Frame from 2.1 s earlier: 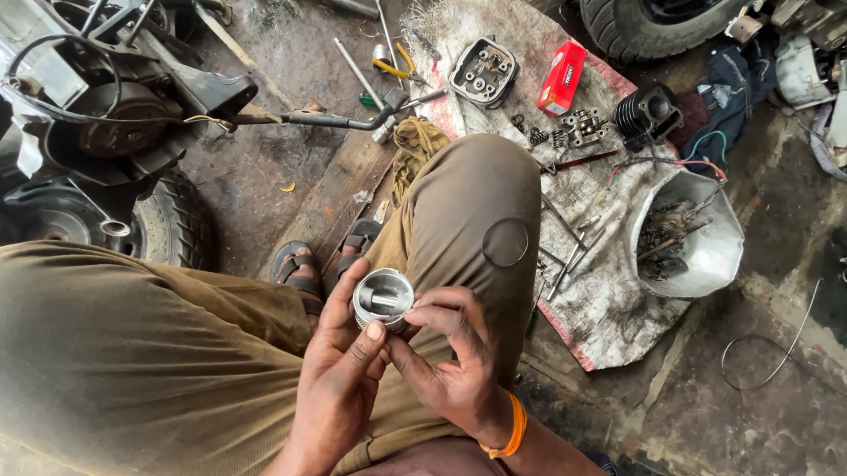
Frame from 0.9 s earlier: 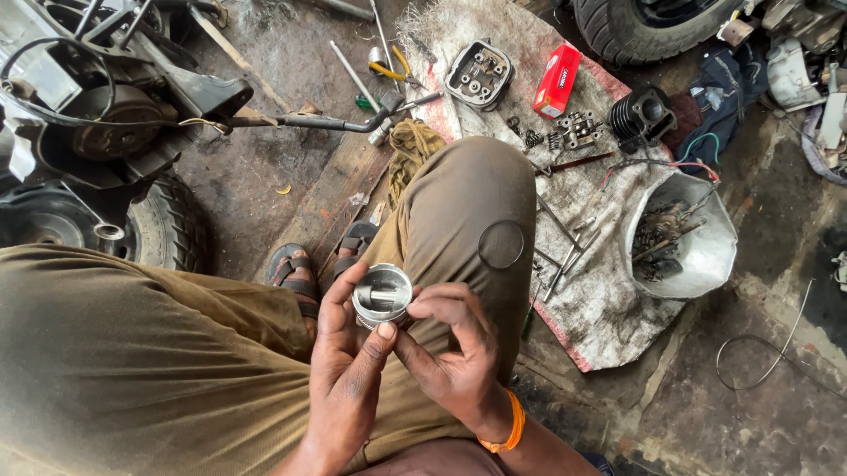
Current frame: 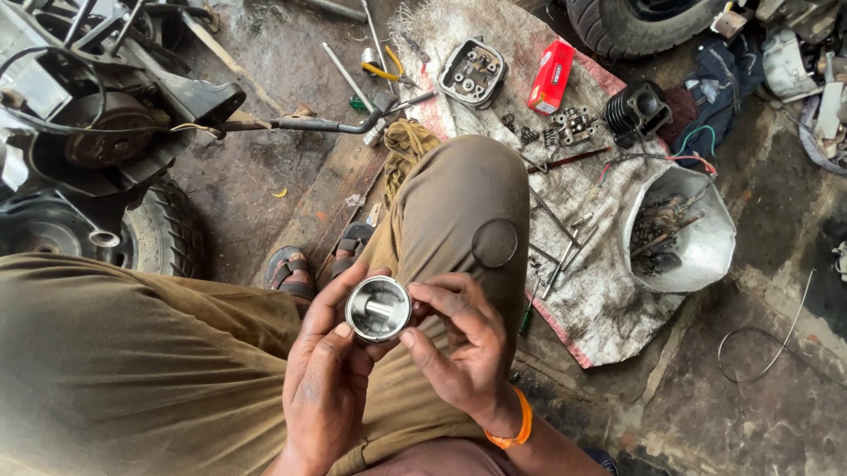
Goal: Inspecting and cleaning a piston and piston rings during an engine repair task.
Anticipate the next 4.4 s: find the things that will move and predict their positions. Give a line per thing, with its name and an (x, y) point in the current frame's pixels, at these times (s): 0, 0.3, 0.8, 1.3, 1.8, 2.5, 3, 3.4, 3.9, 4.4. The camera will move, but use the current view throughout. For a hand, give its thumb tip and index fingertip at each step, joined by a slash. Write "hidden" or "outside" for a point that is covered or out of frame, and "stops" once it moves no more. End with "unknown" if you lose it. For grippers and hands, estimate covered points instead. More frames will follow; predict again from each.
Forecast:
silver metal piston: (379, 308) (375, 314) (387, 335) (371, 357) (387, 362) (368, 345) (377, 348) (377, 362) (375, 326) (380, 321)
left hand: (342, 330)/(356, 270) (342, 332)/(354, 279) (350, 338)/(352, 294) (353, 349)/(373, 324) (369, 346)/(387, 337) (349, 327)/(375, 300) (379, 343)/(367, 284) (397, 358)/(377, 292) (347, 333)/(388, 295) (353, 317)/(395, 300)
right hand: (410, 332)/(417, 293) (404, 332)/(406, 291) (414, 336)/(412, 299) (419, 354)/(412, 342) (407, 347)/(405, 333) (403, 343)/(391, 322) (413, 341)/(410, 320) (404, 342)/(405, 329) (417, 327)/(407, 316) (396, 351)/(414, 326)

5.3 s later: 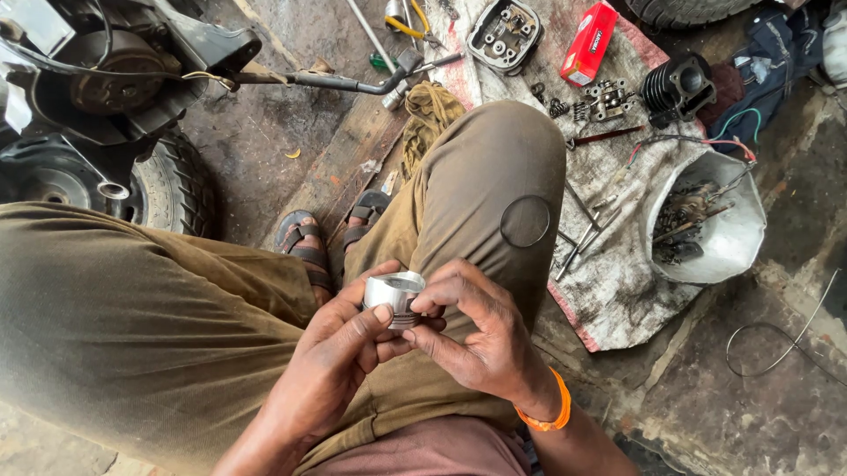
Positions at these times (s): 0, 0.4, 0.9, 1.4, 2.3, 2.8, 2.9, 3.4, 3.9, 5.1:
silver metal piston: (394, 300) (392, 302) (392, 299) (387, 293) (394, 301) (393, 311) (392, 319) (393, 322) (379, 359) (377, 369)
left hand: (378, 308)/(399, 269) (379, 314)/(402, 275) (377, 311)/(410, 283) (372, 301)/(398, 266) (396, 339)/(382, 272) (390, 342)/(384, 288) (386, 340)/(387, 295) (384, 345)/(389, 289) (373, 309)/(379, 315) (381, 322)/(384, 337)
right hand: (405, 333)/(422, 309) (402, 332)/(417, 306) (404, 331)/(421, 308) (398, 329)/(421, 318) (409, 339)/(404, 276) (410, 357)/(403, 295) (408, 361)/(399, 307) (407, 358)/(406, 326) (397, 380)/(392, 360) (387, 399)/(373, 404)

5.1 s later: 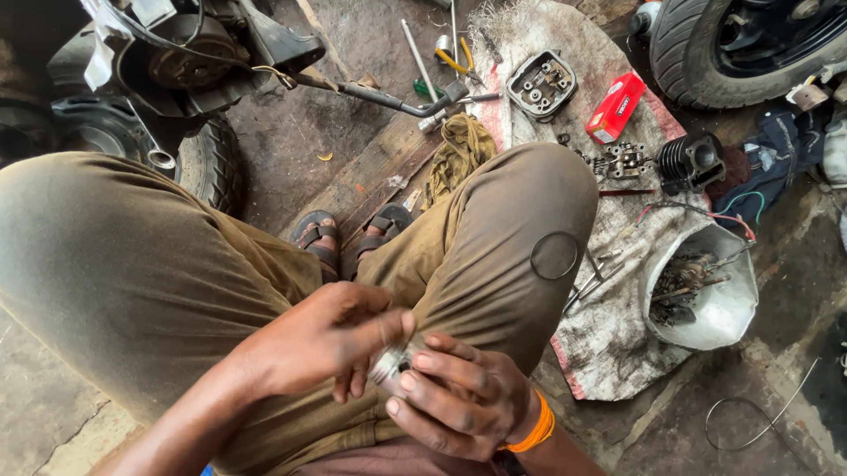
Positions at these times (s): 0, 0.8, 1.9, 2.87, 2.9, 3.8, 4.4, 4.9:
silver metal piston: (394, 369) (395, 322) (411, 339) (411, 342) (411, 343) (406, 343) (417, 337) (416, 340)
left hand: (407, 323)/(401, 339) (389, 327)/(390, 297) (403, 367)/(410, 311) (408, 365)/(414, 308) (408, 368)/(416, 309) (393, 360)/(399, 314) (402, 371)/(419, 316) (404, 366)/(418, 315)
right hand: (398, 400)/(389, 402) (439, 340)/(460, 261) (437, 354)/(420, 314) (429, 367)/(425, 321) (430, 366)/(426, 319) (415, 378)/(426, 336) (456, 345)/(431, 295) (425, 375)/(428, 318)

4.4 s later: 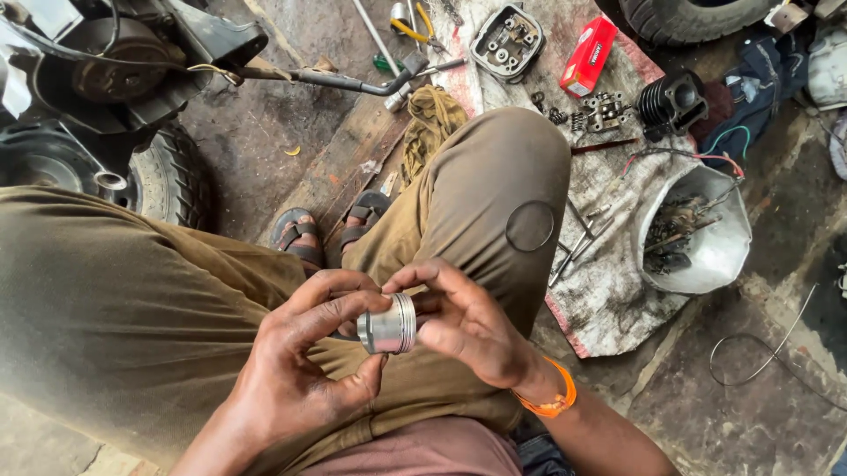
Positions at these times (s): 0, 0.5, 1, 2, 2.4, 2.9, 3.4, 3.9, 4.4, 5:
silver metal piston: (388, 324) (387, 328) (391, 327) (381, 329) (389, 318) (395, 320) (398, 331) (386, 338) (395, 343) (382, 339)
dark piston ring: (529, 226) (529, 226) (529, 226) (513, 236) (533, 229) (468, 285) (460, 293) (454, 310) (438, 313) (461, 331)
silver-edged piston ring: (529, 226) (529, 226) (529, 226) (514, 236) (534, 229) (468, 285) (460, 293) (454, 310) (475, 326) (484, 318)
left hand: (377, 361)/(384, 304) (379, 356)/(383, 302) (379, 360)/(388, 310) (365, 355)/(372, 306) (383, 338)/(388, 286) (435, 318)/(444, 319) (444, 333)/(439, 323) (430, 344)/(433, 338) (438, 352)/(442, 353) (424, 345)/(429, 349)
right hand: (428, 326)/(399, 279) (403, 361)/(396, 303) (408, 359)/(402, 302) (539, 235)/(537, 235) (562, 237)/(556, 234) (504, 285)/(515, 272) (496, 292)/(527, 298) (548, 262)/(563, 246) (478, 303)/(463, 261) (517, 295)/(519, 281)

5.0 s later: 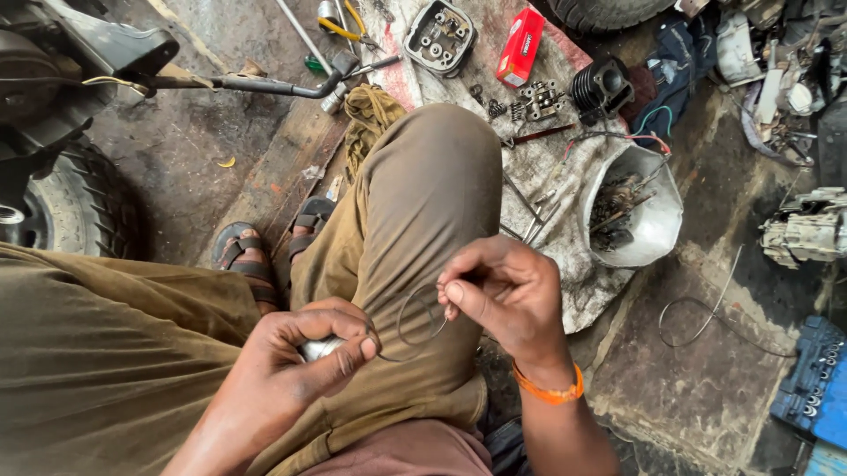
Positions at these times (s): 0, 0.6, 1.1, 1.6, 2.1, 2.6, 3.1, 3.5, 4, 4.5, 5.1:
silver metal piston: (322, 350) (335, 348) (317, 335) (319, 326) (319, 333) (324, 334) (332, 351) (312, 343) (324, 344) (302, 380) (308, 373)
dark piston ring: (404, 331) (386, 292) (384, 293) (382, 283) (381, 291) (390, 296) (386, 304) (382, 302) (360, 301) (326, 355) (332, 354)
silver-edged piston ring: (423, 315) (446, 287) (461, 249) (457, 255) (447, 211) stops
left hand: (367, 350)/(373, 353) (361, 317)/(367, 328) (362, 325)/(366, 329) (361, 319)/(360, 317) (358, 322)/(368, 325) (368, 327)/(379, 319) (351, 320)/(370, 332) (353, 326)/(365, 325) (334, 305)/(361, 321) (314, 330)/(340, 358) (318, 318)/(344, 351)
right hand: (455, 286)/(455, 273) (493, 272)/(528, 278) (500, 239)/(525, 238) (494, 243)/(521, 241) (486, 208)/(501, 196) (427, 316)/(424, 304) (418, 310)/(417, 310) (415, 311)/(423, 309) (394, 315)/(380, 312) (330, 385)/(322, 405) (319, 389)/(310, 399)

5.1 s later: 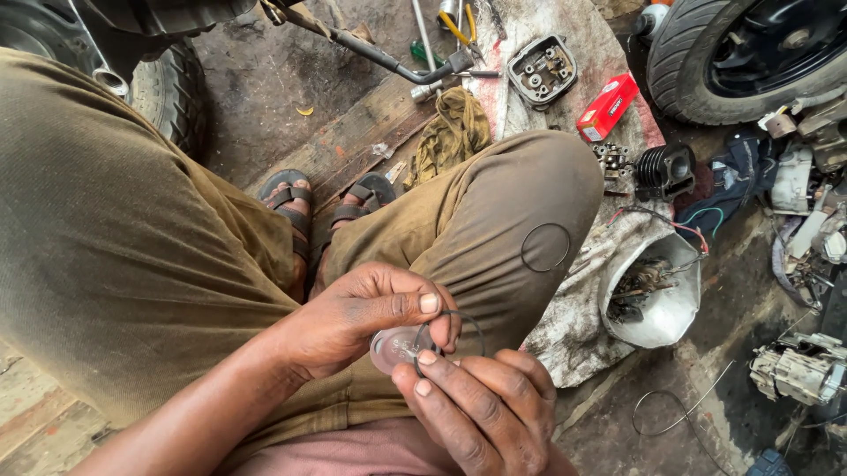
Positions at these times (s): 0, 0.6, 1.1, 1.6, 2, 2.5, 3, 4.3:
silver metal piston: (398, 349) (411, 290) (435, 291) (436, 288) (431, 284) (402, 305) (416, 295) (410, 289)
dark piston ring: (450, 344) (467, 280) (442, 279) (440, 281) (434, 282) (403, 306) hidden hidden
left hand: (432, 302)/(437, 343) (396, 258)/(429, 259) (393, 268)/(429, 255) (414, 279)/(432, 252) (401, 285)/(414, 241) (365, 291)/(388, 252) (367, 262)/(410, 251) (375, 285)/(388, 251)
right hand: (400, 369)/(420, 378) (465, 313)/(475, 308) (446, 314)/(476, 300) (447, 315)/(479, 296) (442, 316)/(471, 269) (421, 337)/(459, 278) (428, 337)/(471, 267) (444, 302)/(454, 274)

